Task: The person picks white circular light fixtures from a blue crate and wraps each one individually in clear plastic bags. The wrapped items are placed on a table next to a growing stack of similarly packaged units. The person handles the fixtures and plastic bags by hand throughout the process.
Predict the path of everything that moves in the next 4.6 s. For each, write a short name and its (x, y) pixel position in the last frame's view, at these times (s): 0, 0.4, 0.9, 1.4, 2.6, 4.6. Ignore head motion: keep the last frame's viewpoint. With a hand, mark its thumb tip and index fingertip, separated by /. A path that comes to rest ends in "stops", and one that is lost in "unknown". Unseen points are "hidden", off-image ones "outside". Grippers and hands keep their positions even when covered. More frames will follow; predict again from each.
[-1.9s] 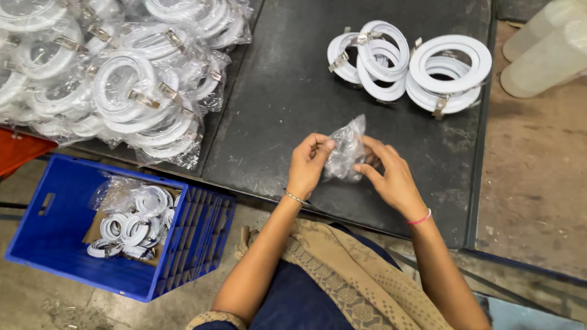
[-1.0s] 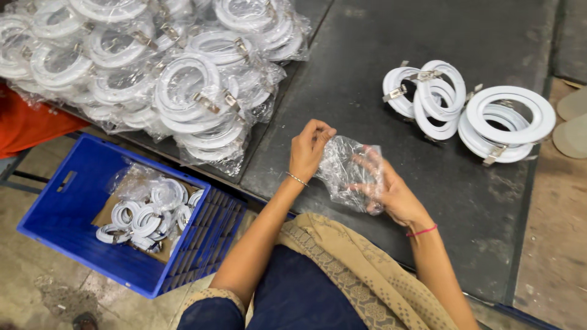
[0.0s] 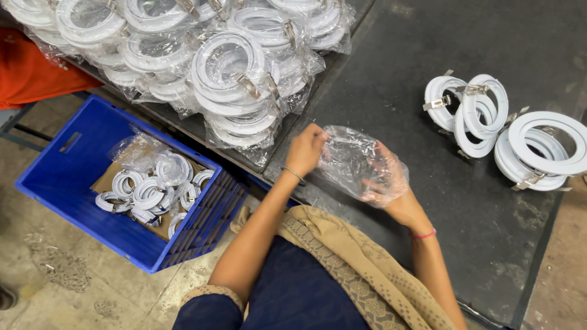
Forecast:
clear plastic bag: (360, 167) (367, 172) (363, 155) (358, 143) (326, 123) (342, 124)
white ring light fixture: (484, 106) (484, 106) (484, 106) (484, 106) (477, 88) (372, 136)
white ring light fixture: (548, 142) (548, 142) (548, 142) (548, 142) (547, 124) hidden
left hand: (329, 136)/(325, 139) (345, 137)/(333, 133) (326, 123)/(322, 130) (334, 119)/(318, 106) (336, 148)/(343, 135) (374, 150)/(380, 140)
right hand: (363, 200)/(379, 147) (375, 205)/(389, 158) (382, 192)/(414, 148) (365, 178)/(405, 142) (478, 112)/(485, 94) unknown

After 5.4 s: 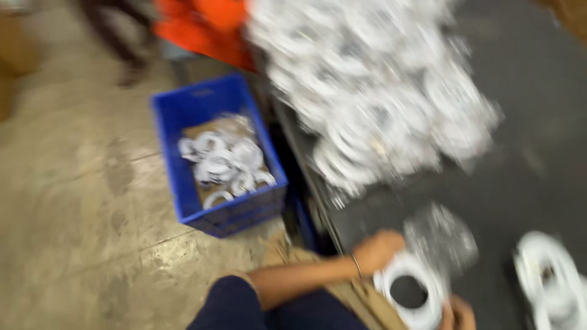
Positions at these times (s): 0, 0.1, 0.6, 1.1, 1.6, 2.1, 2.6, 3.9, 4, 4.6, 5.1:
clear plastic bag: (440, 240) (429, 247) (420, 264) (404, 303) (442, 283) (434, 291) (436, 285) outside outside (419, 309) (435, 308)
white ring light fixture: (410, 291) (403, 297) (400, 302) (409, 310) (454, 281) (439, 289) (440, 291) (439, 321) (434, 318) (424, 308) (437, 313)
left hand: (398, 254)/(400, 254) (386, 254)/(390, 254) (371, 264)/(374, 257) (354, 292)/(364, 285) (396, 267)/(402, 259) (426, 251)/(433, 247) (419, 289)/(446, 248) (415, 328)/(438, 307) (416, 323)/(435, 304) (438, 288)/(430, 287) (446, 302)/(450, 277)
right hand: (446, 293)/(452, 288) (439, 315)/(443, 309) outside outside outside outside/(481, 323) (455, 329)/outside (480, 324)/(484, 316) outside outside (431, 318)/(437, 315)

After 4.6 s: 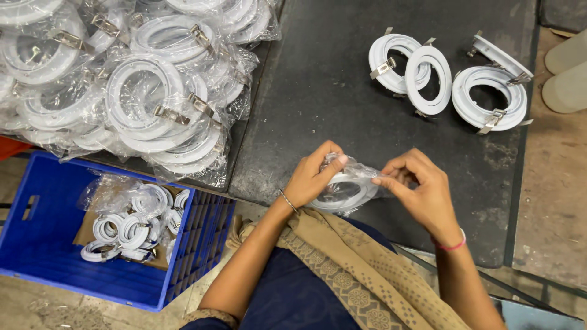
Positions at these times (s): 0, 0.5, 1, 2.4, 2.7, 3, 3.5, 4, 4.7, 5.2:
clear plastic bag: (349, 183) (353, 175) (372, 183) (349, 177) (351, 178) (352, 185) (352, 193) (354, 196) stops
white ring light fixture: (341, 191) (345, 191) (353, 194) (346, 189) (346, 191) (347, 194) (350, 198) stops
left hand: (344, 158)/(343, 159) (353, 166)/(343, 143) (364, 208)/(344, 130) (356, 164)/(353, 145) (354, 163)/(350, 157) (354, 170)/(350, 164) (351, 184)/(346, 176) (352, 188)/(356, 182) (353, 189)/(360, 178) (353, 185)/(357, 173)
right hand: (377, 181)/(385, 174) (357, 184)/(360, 176) (414, 144)/(416, 126) (368, 182)/(366, 175) (356, 186)/(371, 150) (362, 189)/(362, 153) (363, 189)/(362, 168) (367, 189)/(362, 174) (371, 185)/(377, 176) (382, 192)/(373, 183)

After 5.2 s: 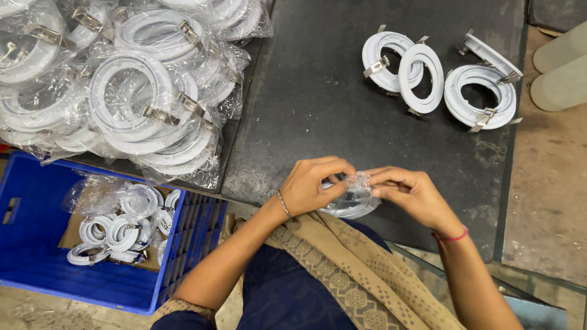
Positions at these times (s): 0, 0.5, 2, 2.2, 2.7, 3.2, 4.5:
clear plastic bag: (351, 194) (349, 193) (345, 194) (342, 197) (347, 166) outside hidden
white ring light fixture: (349, 198) (347, 198) (342, 198) (341, 200) (344, 169) outside hidden
left hand: (347, 184)/(351, 173) (349, 179)/(350, 171) (353, 179)/(352, 168) (354, 179)/(357, 166) (339, 161)/(343, 149) outside (327, 217)/(321, 202)
right hand: (376, 191)/(367, 182) (361, 188)/(356, 172) (368, 182)/(360, 171) (364, 187)/(362, 172) (387, 174)/(390, 142) (377, 179)/(376, 163) (354, 217)/(347, 210)

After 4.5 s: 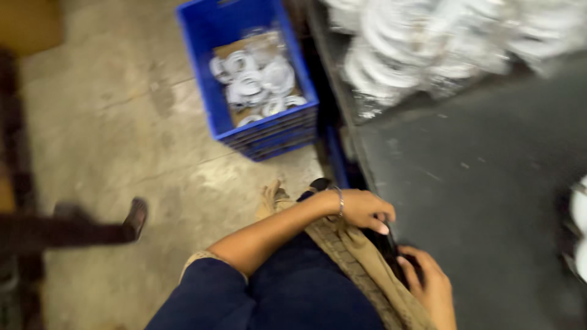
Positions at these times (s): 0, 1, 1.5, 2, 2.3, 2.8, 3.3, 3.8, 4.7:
bunch of clear plastic bags: hidden (279, 86) (281, 92) (274, 106) (297, 138) (357, 304) outside outside outside
left hand: (384, 232)/(390, 220) (273, 117)/(277, 98) (279, 107)/(284, 98) (272, 115)/(273, 111) (293, 132)/(300, 135) (357, 275)/(374, 283) outside outside outside/(575, 327)

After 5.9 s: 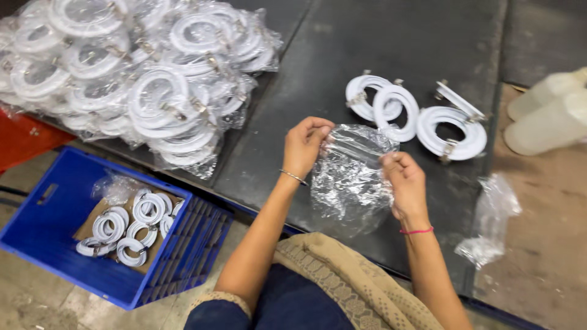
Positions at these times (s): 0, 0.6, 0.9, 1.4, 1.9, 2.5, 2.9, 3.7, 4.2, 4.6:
white ring light fixture: (395, 113) (395, 113) (395, 113) (395, 113) (395, 113) (395, 113) (395, 112) (395, 132) (357, 193) (352, 196)
clear plastic bag: (352, 179) (277, 129) (287, 125) (282, 129) (303, 149) (287, 163) (288, 159) (283, 160) (296, 160) (296, 160)
left hand: (325, 125)/(330, 123) (257, 112)/(258, 111) (292, 142)/(274, 121) (306, 157)/(308, 156) (313, 160)/(304, 163) (314, 185)/(317, 181) (285, 172)/(292, 142) (296, 165)/(306, 138) (336, 201)/(349, 169) (342, 207)/(356, 180)
right hand: (384, 158)/(382, 158) (337, 154)/(339, 156) (346, 147)/(350, 150) (353, 159)/(353, 160) (341, 179)/(350, 177) (319, 191)/(318, 167) (377, 137)/(389, 120) (429, 146)/(414, 136) (392, 189)/(377, 188) (390, 195)/(376, 192)

